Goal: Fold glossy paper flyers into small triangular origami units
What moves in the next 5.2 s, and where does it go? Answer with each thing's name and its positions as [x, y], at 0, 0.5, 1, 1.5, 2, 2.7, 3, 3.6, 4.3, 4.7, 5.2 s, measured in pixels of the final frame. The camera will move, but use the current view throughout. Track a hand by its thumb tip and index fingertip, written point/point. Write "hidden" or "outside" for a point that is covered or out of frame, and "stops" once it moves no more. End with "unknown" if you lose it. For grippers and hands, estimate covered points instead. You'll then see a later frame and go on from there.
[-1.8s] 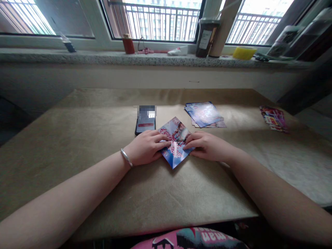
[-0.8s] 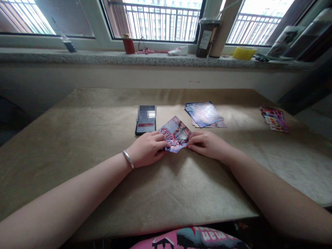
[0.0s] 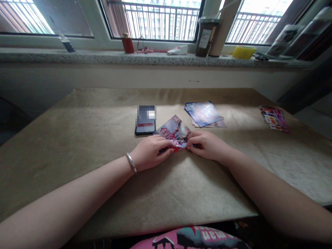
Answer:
left hand: [173, 150]/[173, 151] [169, 144]/[165, 150] [167, 144]/[163, 148] [166, 145]/[162, 148] [165, 143]/[162, 147] [168, 150]/[170, 145] [167, 149]/[166, 146] [168, 148]/[166, 143] [168, 148]/[168, 142] [168, 148]/[169, 141] [170, 151]/[172, 141]
right hand: [189, 148]/[188, 151] [186, 147]/[185, 150] [187, 149]/[181, 146] [187, 150]/[182, 147] [186, 146]/[179, 147] [187, 142]/[180, 142] [185, 143]/[181, 143] stops

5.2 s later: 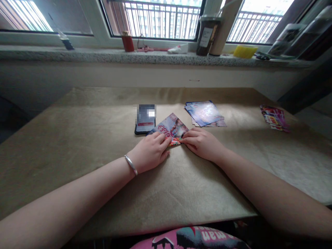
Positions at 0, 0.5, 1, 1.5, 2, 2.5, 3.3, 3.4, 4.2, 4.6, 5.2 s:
left hand: [170, 151]/[172, 141] [171, 152]/[174, 142] [172, 158]/[177, 144] [171, 159]/[178, 146] stops
right hand: [184, 143]/[179, 144] [185, 143]/[180, 144] [185, 145]/[179, 144] [186, 145]/[179, 146] [186, 146]/[179, 146] [186, 145]/[184, 146] [193, 143]/[190, 145] [193, 143]/[190, 145] [199, 140]/[198, 144] [203, 140]/[201, 144] [200, 139]/[196, 140]

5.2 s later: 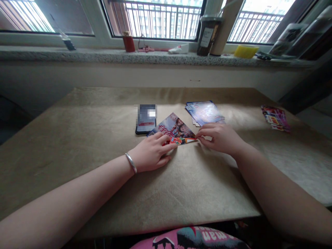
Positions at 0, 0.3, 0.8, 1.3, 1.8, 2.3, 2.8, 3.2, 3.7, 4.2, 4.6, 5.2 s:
colorful glossy folded flyer: [173, 131] [173, 130] [173, 129] [174, 130] [176, 132] [177, 133] [176, 133] [177, 133] [177, 132] [180, 132] [189, 138] [186, 144]
left hand: [172, 157]/[176, 147] [172, 157]/[178, 146] [174, 155]/[180, 145] [169, 152]/[174, 148] [165, 154]/[169, 153] [160, 152]/[163, 157] [160, 151]/[164, 155] [163, 152]/[169, 155] [167, 152]/[169, 150] [171, 149]/[177, 148] [173, 147]/[181, 150] [171, 147]/[175, 143]
right hand: [200, 139]/[196, 139] [191, 144]/[186, 145] [186, 146]/[177, 146] [188, 146]/[179, 147] [190, 146]/[182, 148] [192, 147]/[183, 149] [196, 145]/[185, 147] [201, 141]/[192, 146] [210, 137]/[202, 142] [209, 128]/[205, 132] [198, 135]/[189, 129] [199, 139]/[193, 137]

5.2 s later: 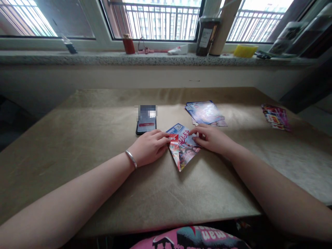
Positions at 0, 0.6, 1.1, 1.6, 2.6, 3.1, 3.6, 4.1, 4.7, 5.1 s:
colorful glossy folded flyer: [182, 144] [184, 133] [179, 133] [181, 133] [184, 134] [186, 134] [185, 135] [185, 135] [183, 136] [186, 134]
left hand: [168, 147]/[172, 143] [171, 153]/[176, 142] [167, 147]/[171, 142] [168, 146]/[173, 142] [166, 148]/[170, 147] [165, 152]/[174, 144] [166, 151]/[175, 147] [166, 150]/[174, 147] [164, 149]/[172, 147] [166, 151]/[175, 146]
right hand: [195, 139]/[189, 137] [195, 132]/[192, 129] [186, 147]/[183, 142] [191, 149]/[180, 142] [189, 138]/[191, 140] [192, 136]/[194, 138] [191, 136]/[193, 138] [190, 135]/[191, 136] [188, 137]/[190, 138] [191, 135]/[194, 136]

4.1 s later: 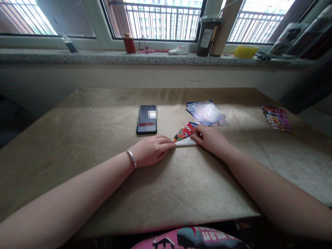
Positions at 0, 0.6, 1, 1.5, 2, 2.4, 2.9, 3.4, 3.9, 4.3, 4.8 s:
left hand: [169, 150]/[177, 147] [167, 149]/[174, 147] [169, 151]/[178, 146] [168, 150]/[175, 146] [168, 149]/[176, 146] [168, 150]/[176, 147] [168, 149]/[175, 148] [168, 149]/[174, 147] [169, 149]/[174, 147] [167, 148]/[172, 149] [164, 148]/[169, 151]
right hand: [192, 135]/[193, 136] [191, 137]/[193, 138] [194, 135]/[197, 136] [194, 135]/[196, 136] [192, 135]/[192, 134] [179, 141]/[182, 140] [179, 140]/[182, 140] [179, 141]/[182, 139] [178, 146]/[175, 146] stops

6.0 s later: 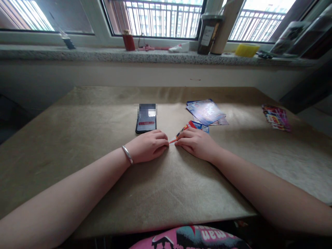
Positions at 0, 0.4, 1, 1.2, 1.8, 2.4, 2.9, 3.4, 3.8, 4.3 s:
colorful glossy folded flyer: [190, 129] [191, 128] [191, 128] [191, 128] [191, 128] [190, 128] [188, 129] [185, 129] [184, 130] [184, 132]
right hand: [180, 145]/[175, 146] [180, 144]/[176, 146] [180, 144]/[175, 145] [179, 145]/[173, 145] [181, 145]/[175, 146] [184, 145]/[180, 147] [189, 144]/[184, 148] [181, 145]/[177, 147] [182, 145]/[179, 148] [188, 144]/[185, 148]

